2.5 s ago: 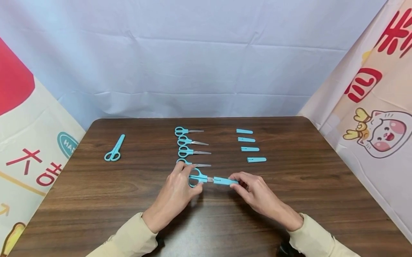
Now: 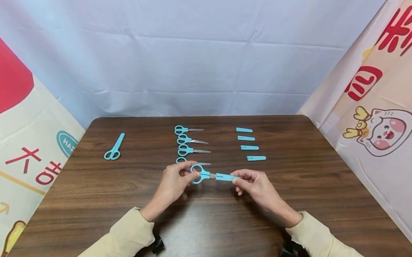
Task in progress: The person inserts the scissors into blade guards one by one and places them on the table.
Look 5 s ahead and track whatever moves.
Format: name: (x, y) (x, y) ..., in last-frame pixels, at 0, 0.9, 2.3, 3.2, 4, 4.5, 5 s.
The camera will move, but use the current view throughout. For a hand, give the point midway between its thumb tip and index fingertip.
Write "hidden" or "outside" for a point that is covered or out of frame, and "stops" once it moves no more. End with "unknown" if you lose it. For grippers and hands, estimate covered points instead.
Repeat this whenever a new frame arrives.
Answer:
light blue scissors: (208, 175) (209, 178) (208, 180) (203, 181) (181, 177) (151, 159) (136, 151)
light blue blade guard: (227, 178) (225, 180) (222, 179) (217, 177) (194, 173) (163, 150) (146, 142)
left hand: (203, 169) (204, 170) (207, 177) (203, 183) (182, 180) (155, 163) (143, 156)
right hand: (236, 179) (234, 181) (230, 178) (228, 174) (255, 161) (269, 158) (269, 159)

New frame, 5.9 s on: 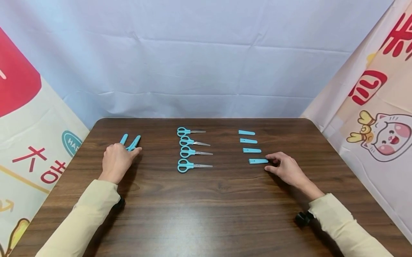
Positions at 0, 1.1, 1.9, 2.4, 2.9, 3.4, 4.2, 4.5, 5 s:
left hand: (139, 155) (142, 157) (141, 158) (156, 151) (181, 161) (189, 165) stops

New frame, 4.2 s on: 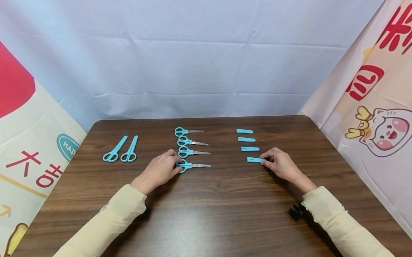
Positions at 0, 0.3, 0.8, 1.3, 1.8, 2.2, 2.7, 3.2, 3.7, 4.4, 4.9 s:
light blue scissors: (191, 166) (191, 166) (191, 166) (191, 167) (190, 166) (190, 165) (192, 167) (195, 170) (198, 175) (199, 177) (201, 177)
light blue blade guard: (256, 160) (256, 160) (256, 160) (256, 160) (256, 160) (256, 158) (249, 160) (240, 167) (235, 173) (234, 175) (232, 175)
left hand: (187, 166) (187, 166) (188, 167) (187, 170) (186, 168) (187, 168) (190, 169) (193, 174) (195, 178) (196, 180) (198, 180)
right hand: (265, 160) (265, 160) (266, 160) (266, 160) (266, 161) (266, 161) (259, 163) (251, 171) (246, 175) (244, 178) (242, 177)

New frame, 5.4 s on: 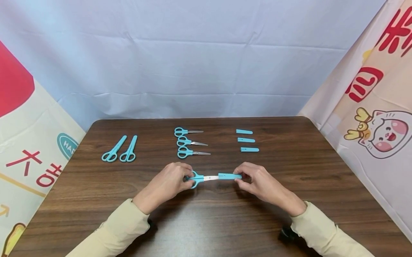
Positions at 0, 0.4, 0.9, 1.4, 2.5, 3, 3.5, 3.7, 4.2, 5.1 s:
light blue blade guard: (230, 176) (227, 177) (225, 178) (224, 177) (224, 175) (224, 176) (224, 176) (224, 176) (223, 176) (221, 177)

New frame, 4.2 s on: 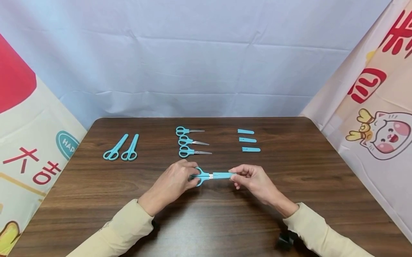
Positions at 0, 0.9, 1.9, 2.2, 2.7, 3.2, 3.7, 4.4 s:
light blue scissors: (207, 176) (208, 176) (207, 177) (207, 178) (205, 178) (203, 176) (193, 169) (178, 161)
light blue blade guard: (225, 176) (223, 176) (220, 178) (221, 179) (218, 178) (216, 174) (207, 165) (190, 154)
left hand: (204, 178) (205, 178) (204, 177) (204, 178) (202, 178) (199, 178) (190, 175) (175, 168)
right hand: (234, 175) (233, 177) (231, 178) (232, 179) (228, 178) (231, 173) (243, 161) (263, 152)

